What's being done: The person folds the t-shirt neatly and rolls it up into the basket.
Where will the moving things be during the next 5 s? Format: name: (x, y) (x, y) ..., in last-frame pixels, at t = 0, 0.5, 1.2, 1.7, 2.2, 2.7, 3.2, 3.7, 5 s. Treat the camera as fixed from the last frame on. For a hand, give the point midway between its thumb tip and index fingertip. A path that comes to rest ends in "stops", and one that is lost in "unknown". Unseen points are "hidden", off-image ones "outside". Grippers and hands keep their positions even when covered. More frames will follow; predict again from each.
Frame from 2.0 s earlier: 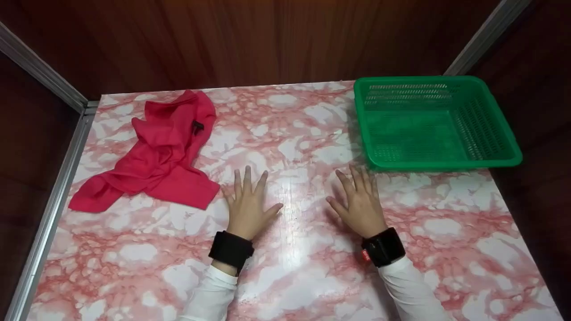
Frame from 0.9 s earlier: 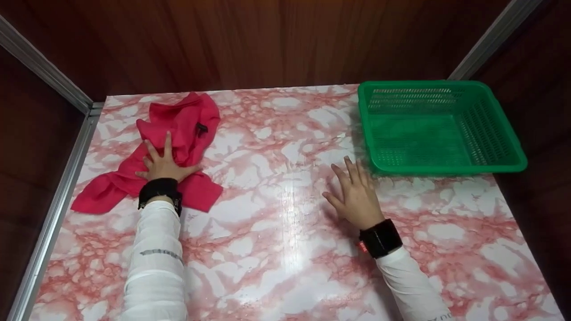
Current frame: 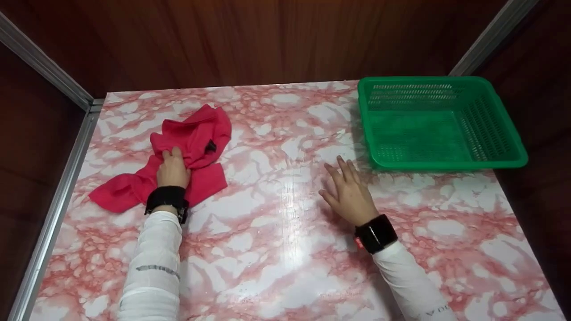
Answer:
red t-shirt: (178, 159) (185, 160) (240, 162) (269, 161) (297, 206) (297, 206) (296, 205) (293, 200) (270, 175)
left hand: (187, 158) (194, 159) (252, 153) (293, 166) (280, 198) (250, 168) (269, 170) (259, 167) (178, 151)
right hand: (325, 174) (263, 160) (259, 155) (302, 166) (350, 196) (354, 203) (337, 200) (334, 175) (350, 142)

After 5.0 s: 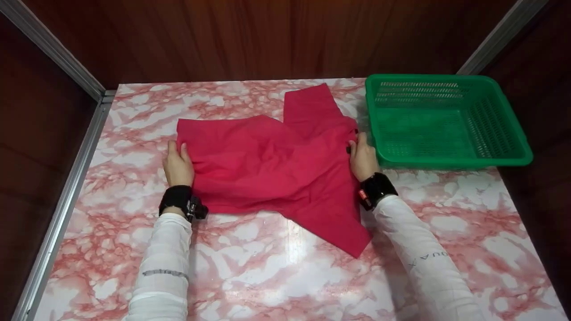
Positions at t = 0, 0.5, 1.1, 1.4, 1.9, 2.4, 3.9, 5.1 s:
left hand: (188, 142) (181, 146) (177, 150) (171, 172) (177, 198) (178, 209) (223, 174) (233, 172)
right hand: (356, 137) (359, 137) (360, 144) (366, 161) (367, 198) (359, 223) (336, 183) (340, 177)

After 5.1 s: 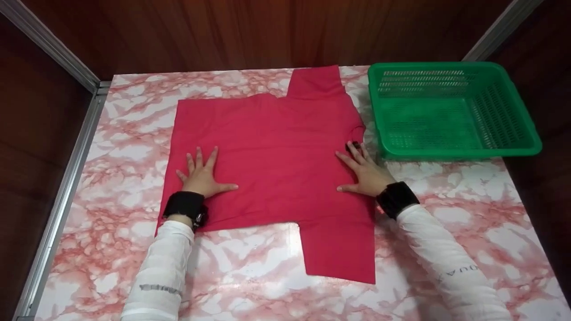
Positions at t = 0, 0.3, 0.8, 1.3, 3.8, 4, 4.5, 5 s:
red t-shirt: (275, 163) (275, 163) (275, 163) (275, 163) hidden (266, 160) (268, 151) (266, 146)
left hand: (232, 165) (226, 190) (201, 218) (187, 226) unknown
right hand: (342, 169) (345, 196) (351, 254) (354, 276) unknown

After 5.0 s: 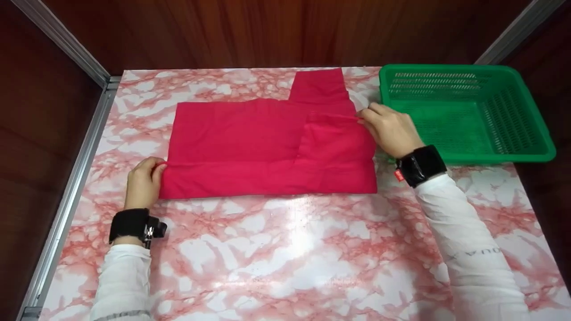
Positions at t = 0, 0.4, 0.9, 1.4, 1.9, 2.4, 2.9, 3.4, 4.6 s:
red t-shirt: (275, 145) (273, 148) (273, 148) (272, 147) (273, 150) (276, 160) (277, 171) (277, 180) (278, 187)
left hand: (171, 161) (179, 154) (231, 150) unknown
right hand: (362, 117) (352, 113) (328, 147) (328, 156) (330, 161) unknown

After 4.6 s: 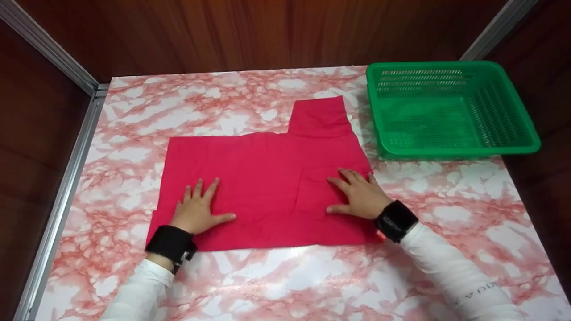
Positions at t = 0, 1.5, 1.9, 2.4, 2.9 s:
left hand: (230, 193) (193, 141) stops
right hand: (332, 189) (336, 114) (335, 117) (339, 110) (339, 116)

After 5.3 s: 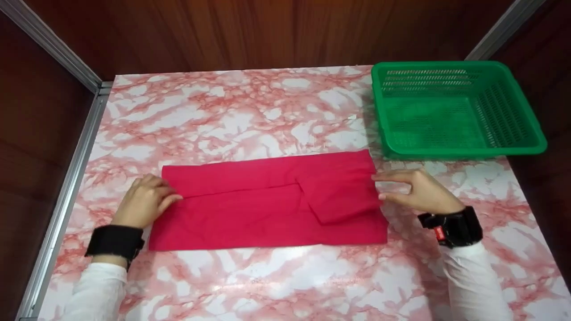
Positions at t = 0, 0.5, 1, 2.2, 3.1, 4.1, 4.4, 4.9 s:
red t-shirt: (270, 202) (271, 202) (271, 202) (271, 197) (271, 187) (270, 178) (269, 174) (269, 171)
right hand: (381, 182) (369, 193) (338, 207) (331, 199) (331, 181) (330, 160) (328, 154) (327, 147)

